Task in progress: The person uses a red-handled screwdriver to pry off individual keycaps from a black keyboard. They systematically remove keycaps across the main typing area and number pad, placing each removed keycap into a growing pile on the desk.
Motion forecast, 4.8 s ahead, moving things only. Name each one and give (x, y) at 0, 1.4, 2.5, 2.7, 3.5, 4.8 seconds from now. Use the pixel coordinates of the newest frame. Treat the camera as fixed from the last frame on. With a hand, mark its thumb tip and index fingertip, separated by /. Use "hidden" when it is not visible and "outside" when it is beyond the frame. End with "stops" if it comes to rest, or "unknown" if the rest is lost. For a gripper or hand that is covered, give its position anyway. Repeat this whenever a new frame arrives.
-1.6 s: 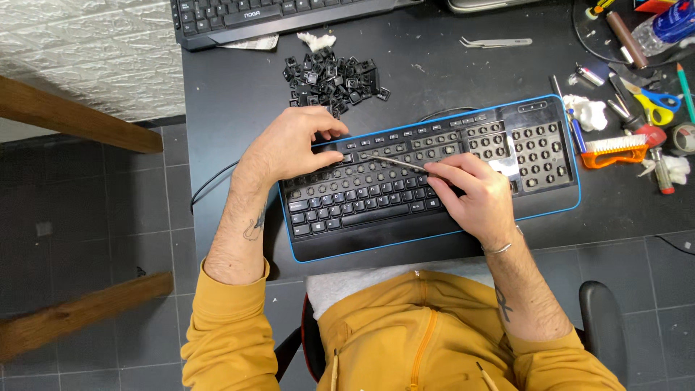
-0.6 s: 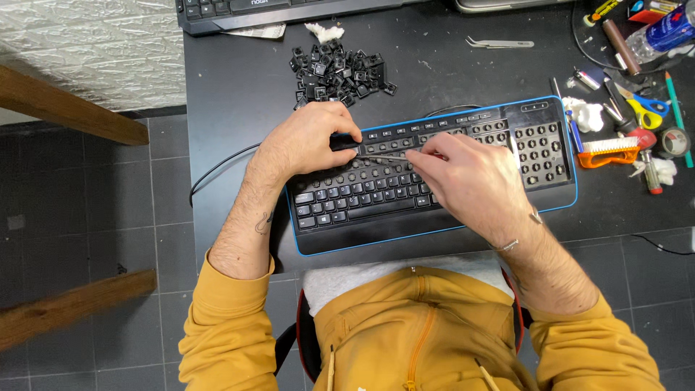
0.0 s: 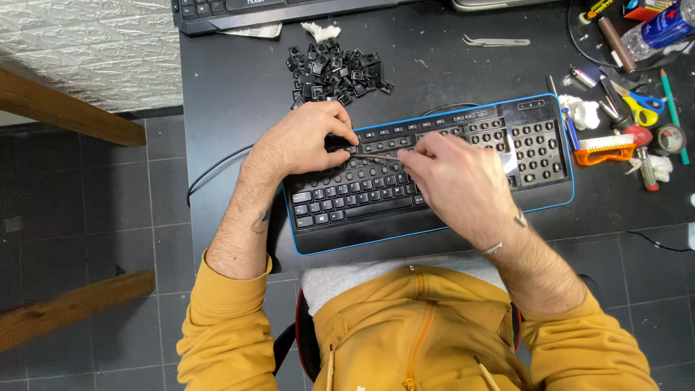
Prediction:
red-handled screwdriver: (389, 159) (393, 178) (393, 178) (393, 178) (386, 168) (381, 157)
black keycap: (354, 150) (328, 101) hidden hidden hidden hidden
left hand: (346, 156)/(354, 145) (330, 101)/(326, 96) (345, 120)/(349, 122) (346, 160)/(353, 147) (344, 161)/(345, 155) (341, 157)/(343, 153)
right hand: (405, 163)/(407, 167) (411, 189)/(406, 184) (408, 188)/(405, 182) (408, 188)/(405, 182) (408, 178)/(403, 177) (405, 161)/(398, 156)

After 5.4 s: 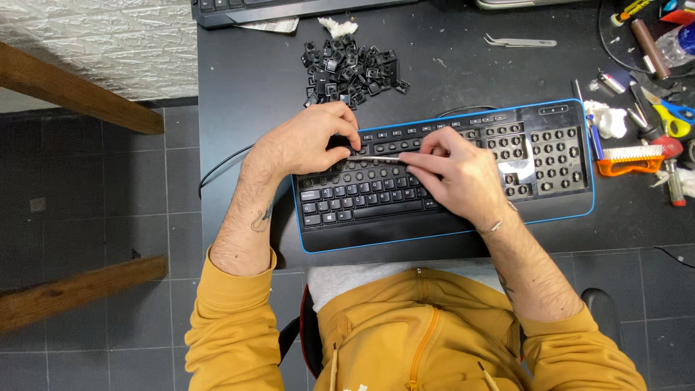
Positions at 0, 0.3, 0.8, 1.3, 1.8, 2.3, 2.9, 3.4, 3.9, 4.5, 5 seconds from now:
black keycap: (354, 152) (351, 152) (352, 153) (353, 152) (350, 149) (323, 90) (325, 84) hidden hidden hidden hidden
left hand: (350, 152)/(356, 150) (348, 141)/(355, 146) (345, 156)/(357, 150) (345, 159)/(358, 149) (348, 154)/(358, 149) (325, 101)/(317, 94) (316, 90)/(328, 72) (342, 132)/(345, 130) (337, 160)/(346, 154) stops

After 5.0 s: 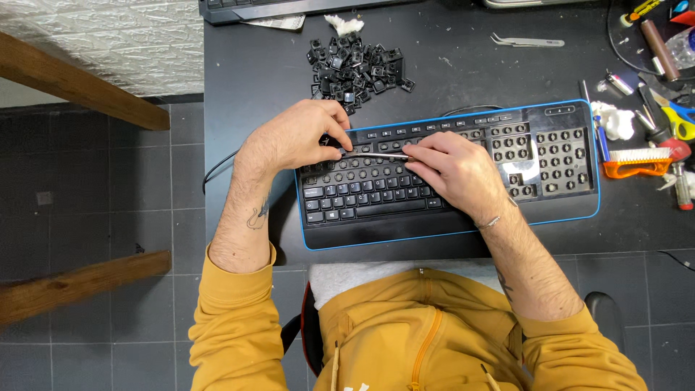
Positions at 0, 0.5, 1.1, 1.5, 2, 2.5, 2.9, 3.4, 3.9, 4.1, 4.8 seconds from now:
black keycap: (343, 152) (342, 151) (342, 151) (341, 150) (342, 151) (342, 150) (341, 150) (339, 148) (323, 78) (325, 78) hidden
left hand: (339, 155)/(349, 150) (336, 157)/(351, 149) (337, 157)/(349, 150) (335, 158)/(349, 149) (339, 157)/(345, 149) (339, 158)/(345, 148) (340, 159)/(338, 146) (337, 157)/(340, 146) (324, 85)/(327, 80) (320, 80)/(328, 76) (330, 153)/(337, 144)

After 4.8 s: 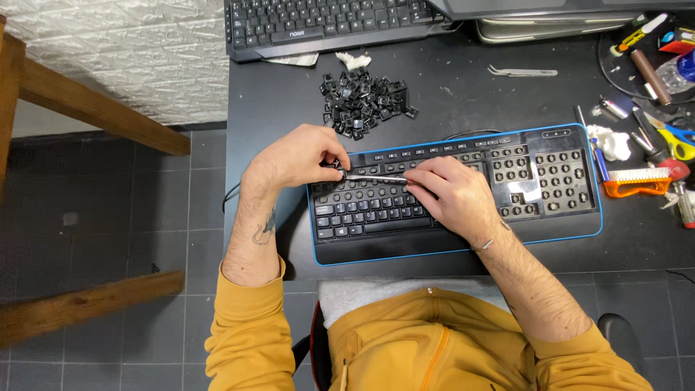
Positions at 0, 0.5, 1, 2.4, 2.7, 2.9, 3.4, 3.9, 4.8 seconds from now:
red-handled screwdriver: (391, 179) (386, 177) (385, 176) (381, 178) (385, 176) (388, 177) (387, 177) (386, 176) (360, 194)
black keycap: (341, 172) (341, 174) (341, 173) (339, 173) (339, 172) (342, 167) (346, 108) hidden hidden
left hand: (339, 174)/(345, 167) (339, 182)/(345, 171) (336, 182)/(344, 170) (334, 183)/(344, 169) (336, 183)/(342, 167) (340, 179)/(344, 161) (344, 115)/(352, 102) (344, 110)/(348, 102) (318, 181)/(332, 157)
right hand: (410, 182)/(407, 178) (408, 179)/(405, 175) (405, 176)/(402, 171) (400, 181)/(397, 175) (404, 178)/(401, 172) (406, 178)/(404, 172) (405, 179)/(402, 174) (406, 179)/(403, 173) (381, 201)/(377, 197)

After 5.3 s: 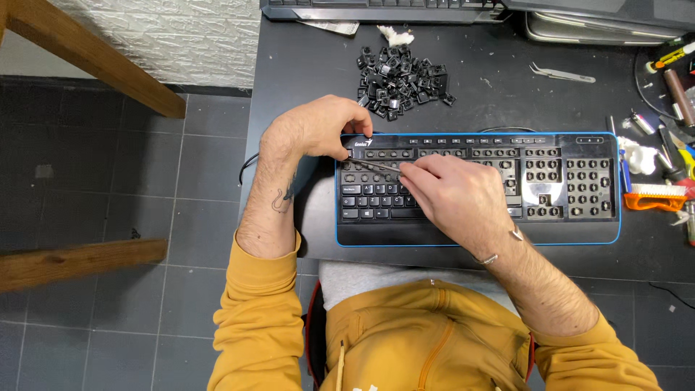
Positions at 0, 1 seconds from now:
red-handled screwdriver: (387, 168) (379, 182)
right hand: (409, 174)/(406, 173) (394, 203)/(392, 200)

